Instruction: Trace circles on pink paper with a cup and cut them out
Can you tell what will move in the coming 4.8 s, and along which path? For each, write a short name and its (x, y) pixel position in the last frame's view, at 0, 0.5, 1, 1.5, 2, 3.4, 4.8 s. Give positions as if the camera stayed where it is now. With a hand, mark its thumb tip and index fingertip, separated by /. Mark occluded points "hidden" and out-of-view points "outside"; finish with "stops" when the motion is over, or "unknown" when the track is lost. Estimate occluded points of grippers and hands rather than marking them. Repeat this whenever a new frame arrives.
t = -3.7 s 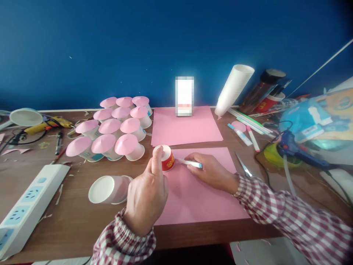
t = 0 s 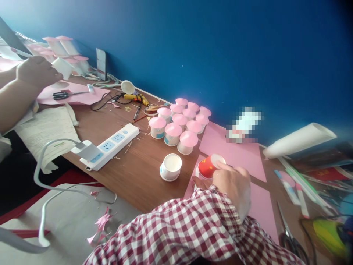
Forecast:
red paper cup: (210, 166) (210, 165) (226, 161) (239, 174) (238, 174) (251, 178) (240, 173)
white marker with blue end: hidden hidden (213, 205) (219, 199) (228, 197) (290, 199) (267, 165)
left hand: (251, 186)/(242, 171) (239, 182)/(237, 175) (235, 173)/(233, 169) (238, 173)/(231, 168) (240, 172)/(232, 165) (251, 182)/(244, 174) (284, 259)/(273, 256)

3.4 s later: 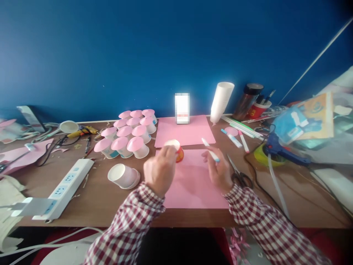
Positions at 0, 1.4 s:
white marker with blue end: (210, 150) (187, 135)
left hand: (174, 155)/(174, 150) (212, 195)/(209, 197)
right hand: (210, 156)/(206, 149) (180, 152)/(187, 135)

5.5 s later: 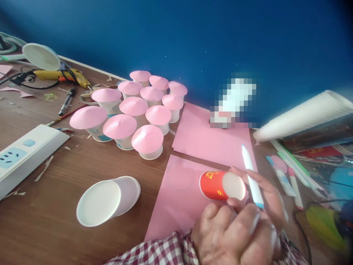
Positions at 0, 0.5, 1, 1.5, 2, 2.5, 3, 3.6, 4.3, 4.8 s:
red paper cup: (222, 186) (220, 186) (218, 185) (214, 191) (214, 192) (214, 194) (214, 195) (214, 192) (220, 185) (219, 184)
white marker with blue end: (252, 177) (258, 179) (223, 172) (190, 166) (188, 163) (184, 166) (183, 168) (181, 166) (195, 156) (205, 152)
left hand: (260, 231)/(261, 215) (273, 252)/(244, 192) (229, 214)/(238, 190) (231, 212)/(242, 192) (227, 210)/(243, 191) (225, 209)/(243, 191) (228, 212)/(244, 192) (224, 211)/(243, 191) (221, 211)/(243, 194) (224, 212)/(242, 193)
right hand: (233, 193)/(244, 171) (237, 200)/(249, 176) unknown

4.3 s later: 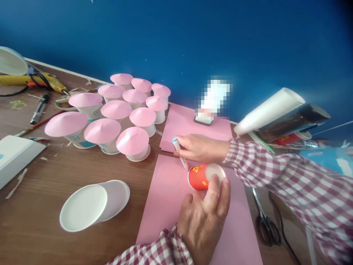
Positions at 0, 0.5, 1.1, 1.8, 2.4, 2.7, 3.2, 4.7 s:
red paper cup: (205, 177) (204, 177) (206, 176) (216, 180) (231, 190) (240, 200) (243, 211) (241, 214)
white marker with blue end: (180, 153) (189, 149) (204, 149) (227, 157) (240, 177) (241, 187) (239, 221) (196, 235)
left hand: (207, 201)/(224, 182) (210, 201)/(223, 181) (212, 203)/(223, 179) (209, 206)/(225, 176) (216, 202)/(230, 168) (222, 199)/(235, 165) (224, 199)/(237, 162) (227, 199)/(238, 165)
right hand: (175, 153)/(184, 152) (186, 146)/(193, 148) (203, 147)/(206, 148) (226, 159)/(224, 159) (242, 178)/(237, 176) (242, 189)/(235, 181) (239, 227)/(229, 210) (198, 232)/(190, 223)

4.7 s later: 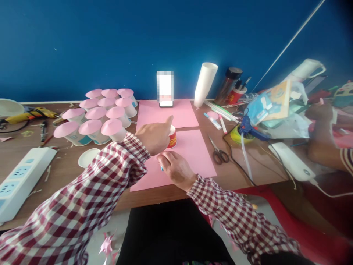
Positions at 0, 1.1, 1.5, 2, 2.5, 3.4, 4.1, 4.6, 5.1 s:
red paper cup: (172, 138) (172, 137) (173, 137) (171, 131) (176, 130) (198, 134) (197, 125) (204, 124) (196, 128)
white marker with blue end: (162, 165) (171, 160) (185, 153) (207, 146) (217, 140) (227, 132) (218, 116) (227, 115) (215, 118)
pink paper sheet with traced circles: (182, 156) (182, 156) (182, 156) (182, 156) (182, 156) (182, 156) (182, 156) (174, 162) (174, 164)
left hand: (165, 134)/(172, 117) (166, 135)/(172, 116) (166, 135)/(172, 118) (174, 137)/(175, 130) (179, 133)/(171, 119) (191, 168)/(191, 158) (188, 152)/(189, 154) (186, 147)/(186, 149) (196, 160)/(195, 160)
right hand: (162, 162)/(158, 161) (170, 160)/(166, 157) (187, 156)/(181, 151) (208, 150)/(205, 143) (218, 145)/(215, 137) (216, 137)/(217, 130) (201, 125)/(207, 115) (207, 124)/(215, 115) (200, 127)/(205, 119)

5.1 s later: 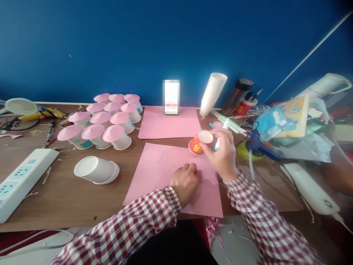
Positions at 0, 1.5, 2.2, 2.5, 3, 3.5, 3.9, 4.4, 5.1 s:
red paper cup: (200, 142) (186, 145) (186, 145) (186, 145) (186, 145) (186, 145) (184, 143) (185, 144) (186, 145)
white marker with blue end: (222, 134) (222, 138) (244, 142) (228, 130) (225, 141) (213, 126) (201, 123) stops
pink paper sheet with traced circles: (174, 177) (166, 170) stops
left hand: (198, 176)/(197, 175) (178, 175)/(182, 170) (176, 177)/(182, 174) (177, 177)/(185, 171) (177, 175)/(184, 170) (183, 165)/(180, 169) (184, 163)/(184, 165) (183, 162)/(184, 163) (182, 160)/(184, 162)
right hand: (204, 141)/(211, 133) (206, 157)/(200, 150) (223, 159)/(223, 156) (211, 148)/(211, 142) (217, 157)/(212, 154) (199, 141)/(199, 134) (185, 143)/(187, 132) stops

